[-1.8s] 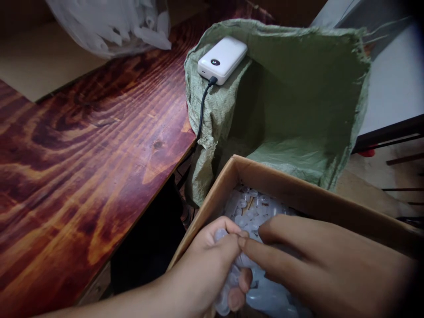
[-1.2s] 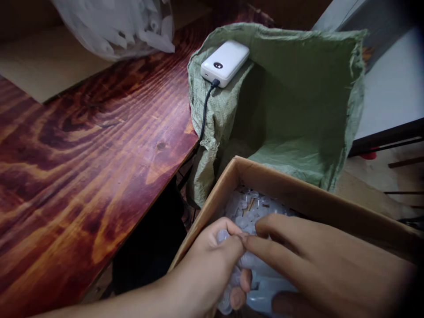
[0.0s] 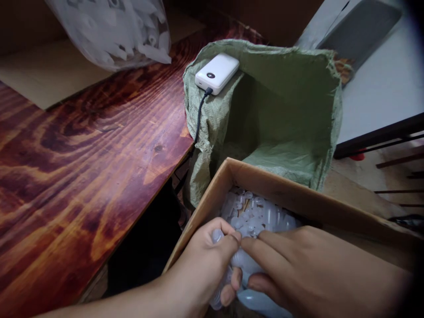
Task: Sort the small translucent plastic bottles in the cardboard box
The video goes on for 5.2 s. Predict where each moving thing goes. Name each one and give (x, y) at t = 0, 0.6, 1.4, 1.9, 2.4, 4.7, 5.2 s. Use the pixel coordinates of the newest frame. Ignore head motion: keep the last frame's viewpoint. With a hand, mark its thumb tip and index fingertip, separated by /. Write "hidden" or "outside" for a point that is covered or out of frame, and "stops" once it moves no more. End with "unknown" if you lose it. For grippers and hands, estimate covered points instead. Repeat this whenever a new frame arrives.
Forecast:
handful of translucent plastic caps: (221, 284) (220, 280) (220, 291) (218, 281) (220, 282) (223, 239) (226, 239)
small translucent plastic bottle: (250, 264) (237, 139) hidden hidden hidden hidden hidden
left hand: (241, 233)/(238, 241) (239, 230)/(240, 242) (239, 234)/(247, 266) (235, 214)/(241, 246) (234, 218)/(238, 238) (237, 225)/(242, 252) (241, 228)/(239, 241)
right hand: (248, 278)/(244, 252) (275, 210)/(259, 209) unknown

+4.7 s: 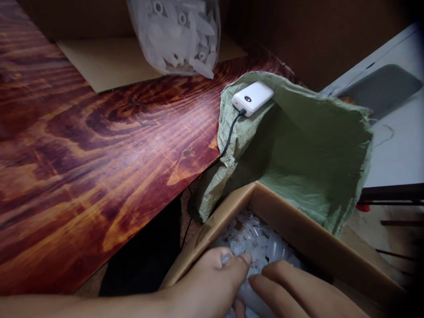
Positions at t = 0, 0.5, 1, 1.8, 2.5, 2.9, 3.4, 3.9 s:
handful of translucent plastic caps: (227, 261) (230, 262) outside outside (225, 317) (226, 314) (229, 317) (232, 315)
left hand: (243, 250)/(245, 282) (248, 254)/(244, 269) (246, 236)/(251, 302) (232, 233)/(243, 271) (230, 243)/(242, 262) (230, 243)/(237, 263) (234, 245)/(241, 263) (241, 245)/(246, 268)

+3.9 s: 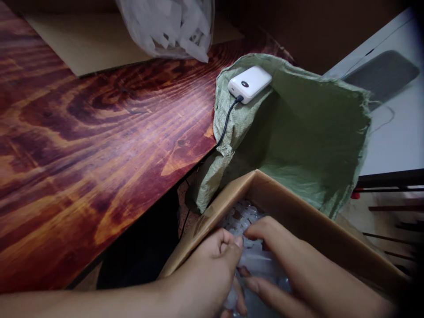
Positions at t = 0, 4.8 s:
handful of translucent plastic caps: (231, 299) (210, 315)
left hand: (239, 233)/(244, 255) (226, 229)/(238, 265)
right hand: (260, 260)/(250, 256) (276, 262)/(253, 242)

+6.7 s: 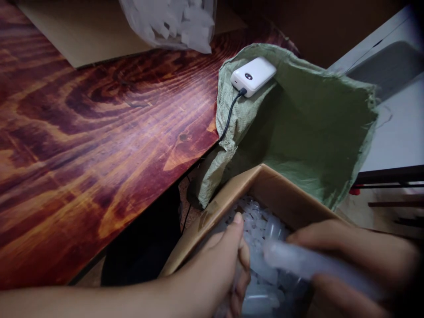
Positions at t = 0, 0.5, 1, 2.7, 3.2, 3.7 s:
left hand: (234, 218)/(248, 263) (234, 241)/(239, 248) (231, 244)/(247, 252) (284, 277)/outside (256, 235)/(252, 266) (249, 241)/(246, 272)

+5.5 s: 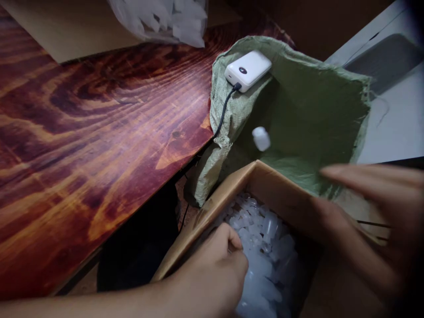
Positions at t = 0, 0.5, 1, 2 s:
small translucent plastic bottle: hidden hidden (276, 265) (252, 240)
left hand: (235, 255)/(239, 250) (239, 246)/(241, 254) (229, 217)/(238, 250) (229, 217)/(242, 247)

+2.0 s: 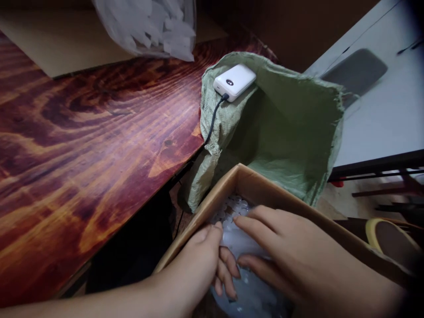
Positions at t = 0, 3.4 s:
left hand: (221, 221)/(235, 250) (222, 314)/(216, 290)
right hand: (244, 248)/(238, 237) (245, 296)/(245, 289)

